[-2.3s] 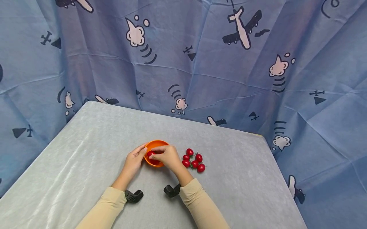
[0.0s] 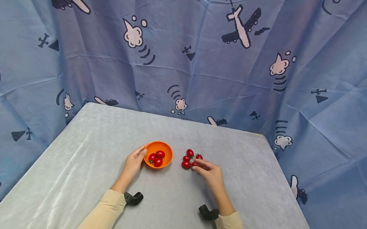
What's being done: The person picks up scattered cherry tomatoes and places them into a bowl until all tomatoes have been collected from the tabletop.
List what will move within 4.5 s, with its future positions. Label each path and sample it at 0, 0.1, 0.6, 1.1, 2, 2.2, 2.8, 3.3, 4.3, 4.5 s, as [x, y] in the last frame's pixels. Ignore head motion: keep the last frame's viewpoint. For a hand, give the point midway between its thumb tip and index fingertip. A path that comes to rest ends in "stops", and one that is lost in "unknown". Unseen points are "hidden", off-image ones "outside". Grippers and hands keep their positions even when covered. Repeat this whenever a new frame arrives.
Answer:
red cherry tomato: [201, 169] [201, 169] [201, 169] [201, 169] [202, 168] [202, 168] [203, 168] [200, 163] [181, 153] [176, 152]
right hand: [200, 163] [202, 163] [207, 164] [210, 164] [207, 166] [206, 166] [207, 165] [205, 161] [186, 151] [180, 150]

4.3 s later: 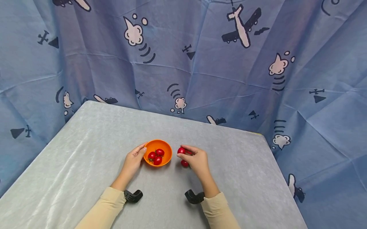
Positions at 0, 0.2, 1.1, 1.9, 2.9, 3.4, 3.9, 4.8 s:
red cherry tomato: [181, 151] [176, 151] [164, 148] [156, 147] [154, 147] stops
right hand: [185, 150] [180, 149] [168, 146] [160, 145] [158, 145] [157, 147] [158, 146] [183, 148]

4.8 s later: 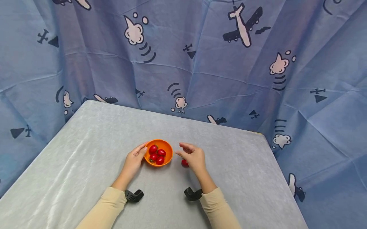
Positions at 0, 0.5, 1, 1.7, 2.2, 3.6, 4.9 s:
red cherry tomato: [199, 157] [199, 157] [199, 157] [199, 156] [199, 156] [182, 150] [162, 149]
right hand: [184, 147] [198, 149] [204, 152] [205, 154] [205, 155] [187, 149] [167, 147]

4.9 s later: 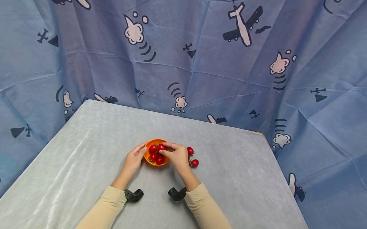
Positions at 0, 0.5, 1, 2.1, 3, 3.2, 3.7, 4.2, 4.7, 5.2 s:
red cherry tomato: [162, 148] [156, 150] [154, 151] stops
right hand: [167, 147] [162, 149] [159, 150] [166, 149] [194, 151] [198, 152] [204, 155] [204, 158] [202, 160] [200, 161]

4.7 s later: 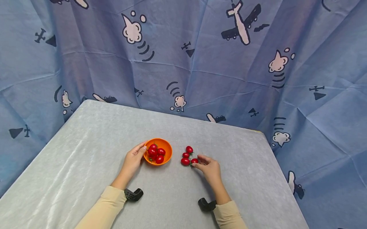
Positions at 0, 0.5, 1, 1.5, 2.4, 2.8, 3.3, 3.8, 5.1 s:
red cherry tomato: [194, 162] [194, 161] [195, 162] [195, 162] [193, 157] [187, 154] [177, 150] [171, 148] [161, 146]
right hand: [201, 159] [199, 160] [200, 160] [200, 160] [198, 156] [191, 152] [182, 148] [175, 146] [166, 143]

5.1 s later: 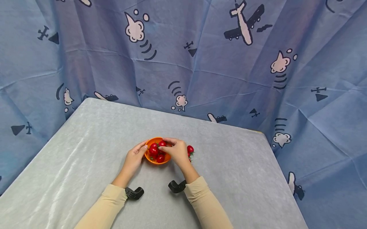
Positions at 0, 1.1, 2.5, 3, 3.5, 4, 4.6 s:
right hand: [167, 143] [165, 144] [193, 144] [198, 145] [198, 146] [197, 146] [196, 147]

